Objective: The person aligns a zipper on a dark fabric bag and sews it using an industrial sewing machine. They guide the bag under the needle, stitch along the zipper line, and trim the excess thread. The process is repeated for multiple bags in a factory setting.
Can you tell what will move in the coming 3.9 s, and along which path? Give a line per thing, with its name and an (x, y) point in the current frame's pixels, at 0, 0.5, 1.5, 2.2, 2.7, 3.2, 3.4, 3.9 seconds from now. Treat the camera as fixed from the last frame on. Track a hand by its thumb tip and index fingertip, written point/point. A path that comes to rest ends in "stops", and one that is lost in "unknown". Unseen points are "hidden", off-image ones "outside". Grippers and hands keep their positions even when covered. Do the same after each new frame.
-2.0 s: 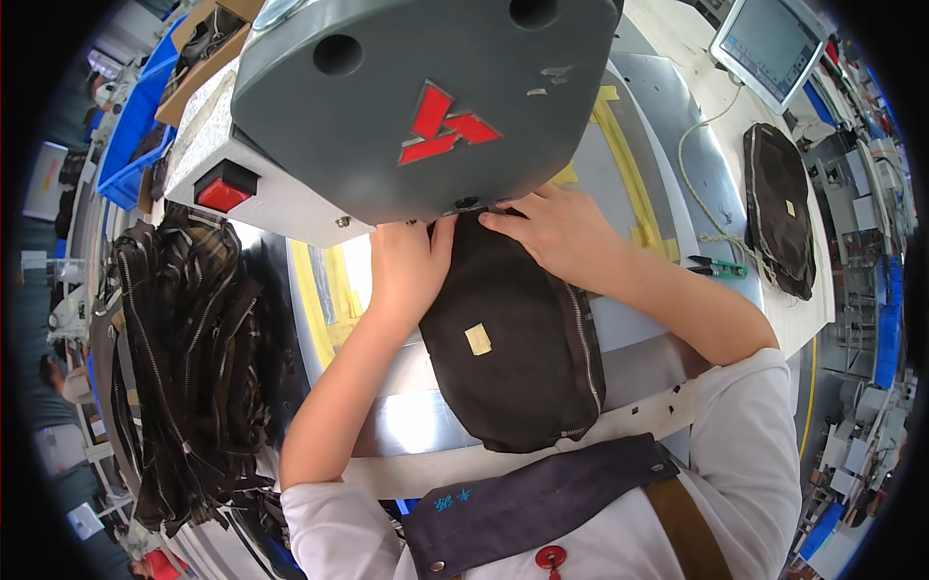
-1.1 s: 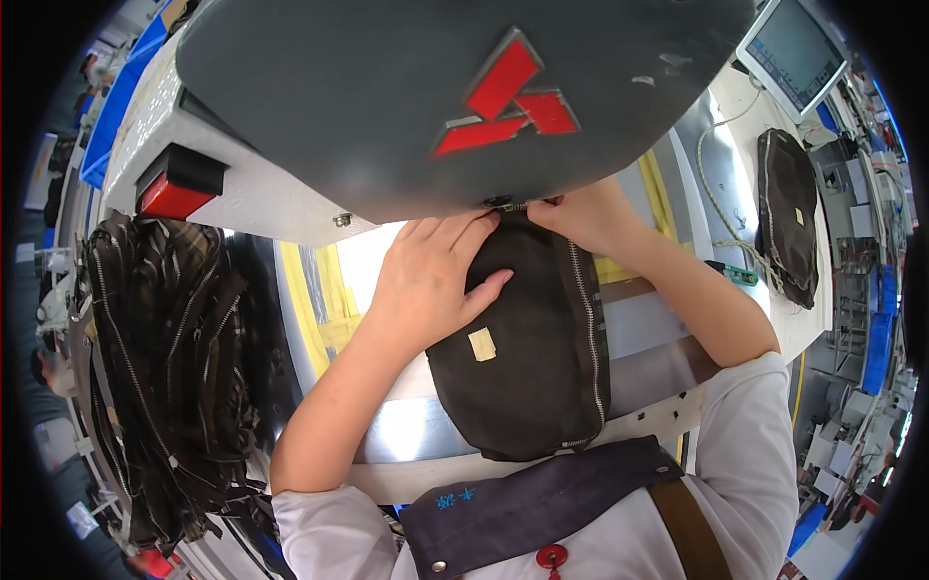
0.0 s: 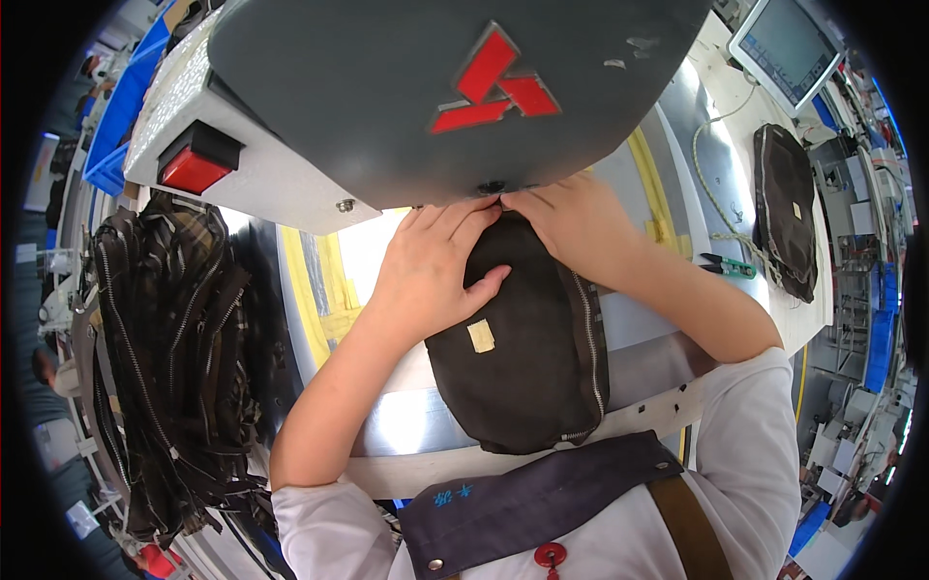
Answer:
left hand: (492, 268)/(494, 215) (494, 271)/(493, 209) (487, 266)/(484, 210) (481, 253)/(478, 198) (481, 256)/(480, 201) (497, 270)/(490, 217) stops

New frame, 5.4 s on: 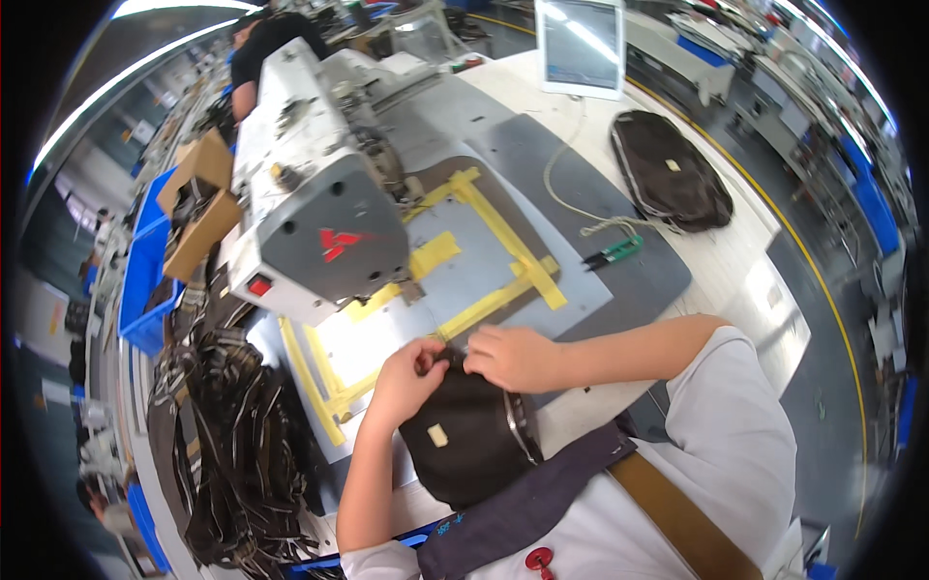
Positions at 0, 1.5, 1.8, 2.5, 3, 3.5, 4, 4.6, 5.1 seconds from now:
dark zippered fabric bag with yellow sticker: (469, 431) (476, 436) (478, 422) (499, 404) (480, 389) (492, 392) stops
green thread snips: (614, 254) (461, 315) (519, 246) (534, 235) stops
left hand: (446, 365)/(438, 350) (459, 380)/(459, 371) (450, 360)/(447, 352) (453, 388)/(421, 337) (431, 376)/(413, 359) (434, 336)/(427, 328) (439, 336)/(430, 330) (435, 335)/(429, 330) (430, 336)/(426, 335)
right hand: (487, 372)/(475, 366) (464, 320)/(472, 303) (511, 263)/(508, 242) (467, 360)/(460, 351) (466, 307)/(461, 293) (446, 316)/(443, 310) (444, 321)/(436, 319) stops

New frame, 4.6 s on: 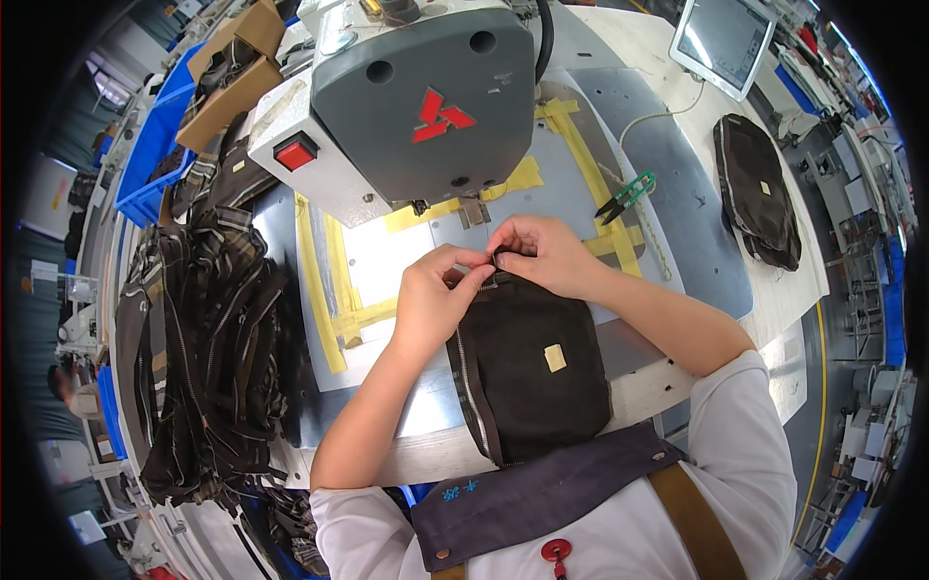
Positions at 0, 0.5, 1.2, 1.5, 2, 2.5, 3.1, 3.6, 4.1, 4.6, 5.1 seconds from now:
right hand: (498, 260)/(491, 254) (503, 266)/(501, 258) (511, 276)/(506, 272) (513, 269)/(510, 261) (505, 273)/(508, 259) (492, 264)/(492, 254) (505, 282)/(498, 273) (499, 272)/(504, 257) (497, 267)/(511, 259) (503, 273)/(505, 262) (512, 288)/(511, 282)

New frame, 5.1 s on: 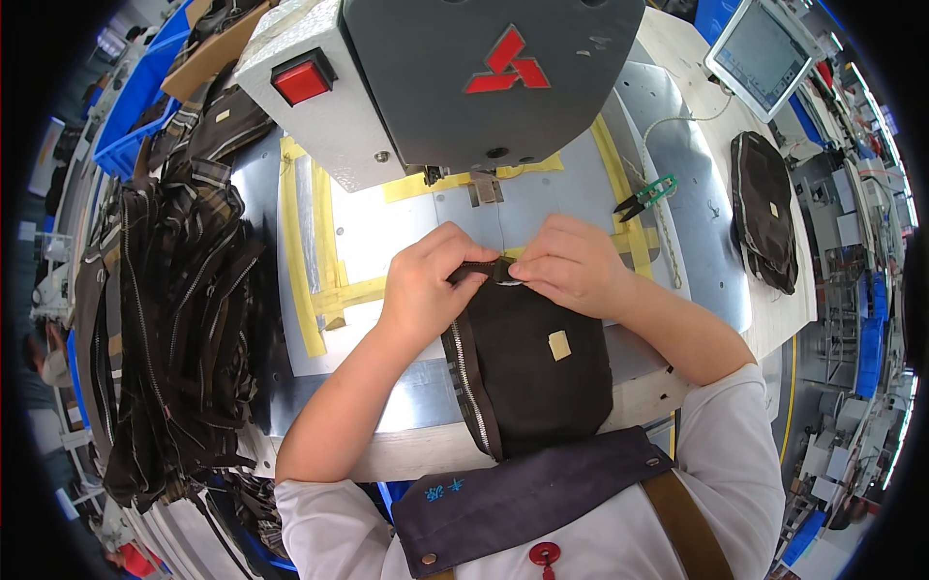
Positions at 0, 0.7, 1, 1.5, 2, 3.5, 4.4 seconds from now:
dark zippered fabric bag with yellow sticker: (530, 355) (533, 356) (531, 353) (531, 354) (532, 354) (529, 309) (530, 313)
left hand: (480, 272)/(485, 255) (489, 271)/(486, 260) (500, 273)/(481, 273) (498, 270)/(483, 272) (494, 260)/(484, 266) (459, 202)/(470, 192) (449, 222)/(478, 200)
right hand: (521, 278)/(523, 272) (508, 269)/(515, 255) (503, 259)/(507, 249) (504, 254)/(512, 251) (507, 248)/(513, 244) (499, 183)/(505, 178) (494, 191)/(502, 185)

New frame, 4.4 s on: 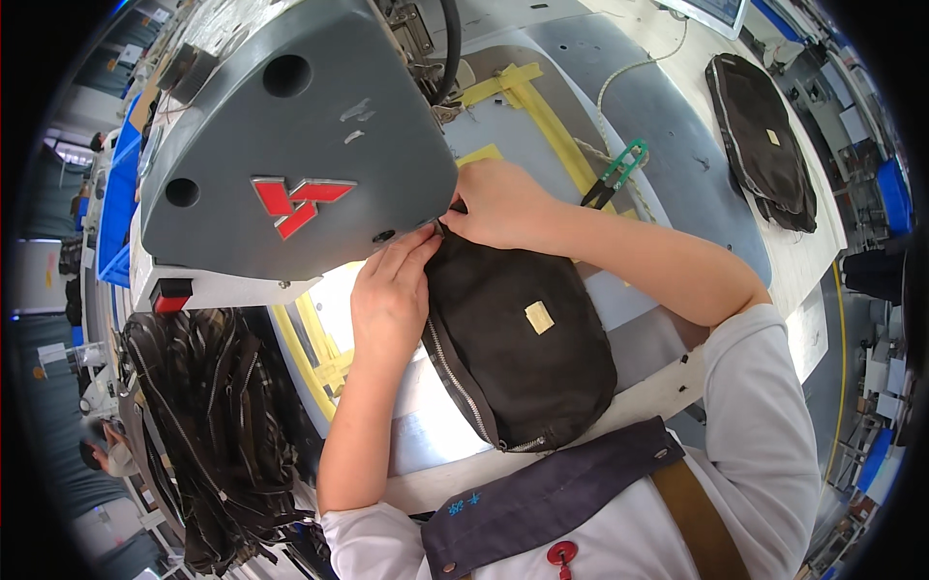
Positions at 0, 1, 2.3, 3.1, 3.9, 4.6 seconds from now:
left hand: (413, 269)/(432, 240) (455, 272)/(448, 233) (444, 284)/(438, 242) (446, 279)/(437, 237) (446, 271)/(433, 229) (449, 287)/(434, 243)
right hand: (450, 221)/(459, 210) (444, 214)/(454, 202) (487, 244)/(476, 230) (486, 234)/(475, 220) (481, 223)/(466, 209) (488, 245)/(468, 222)

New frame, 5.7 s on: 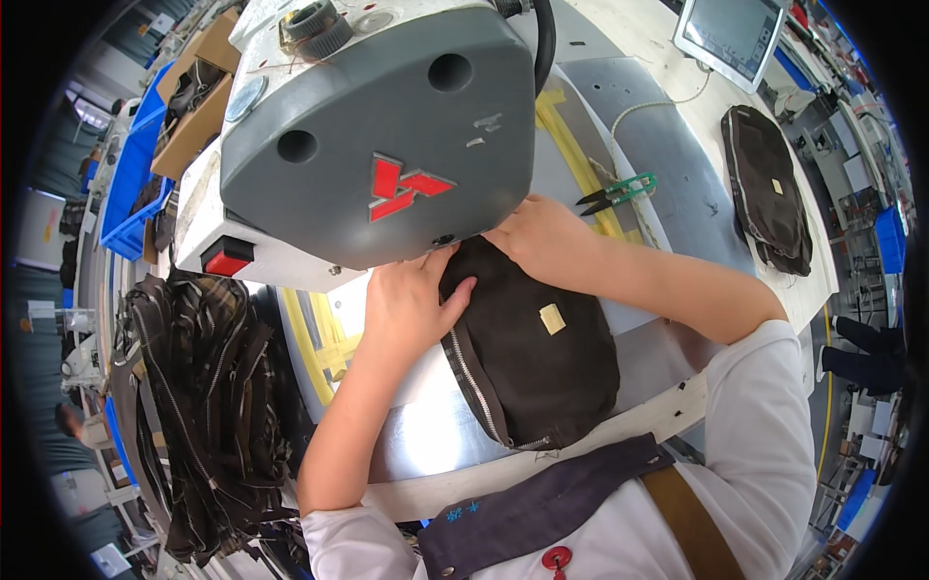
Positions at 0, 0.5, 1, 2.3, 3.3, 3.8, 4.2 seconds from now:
dark zippered fabric bag with yellow sticker: (528, 341) (530, 346) (538, 392) (512, 368) (501, 363) (527, 396) (547, 413)
green thread snips: (617, 193) (617, 193) (617, 193) hidden hidden (501, 257) (585, 234)
left hand: (464, 286)/(453, 244) (459, 288)/(453, 245) (478, 301)/(465, 281) (458, 321)/(434, 315) (434, 315)/(411, 312) (459, 342)/(445, 341) (482, 322)/(473, 312)
right hand: (506, 247)/(488, 225) (497, 251)/(486, 232) (523, 310)/(504, 304) (419, 269)/(441, 244) (436, 260)/(457, 239) (486, 272)/(499, 260) (504, 307)/(507, 290)

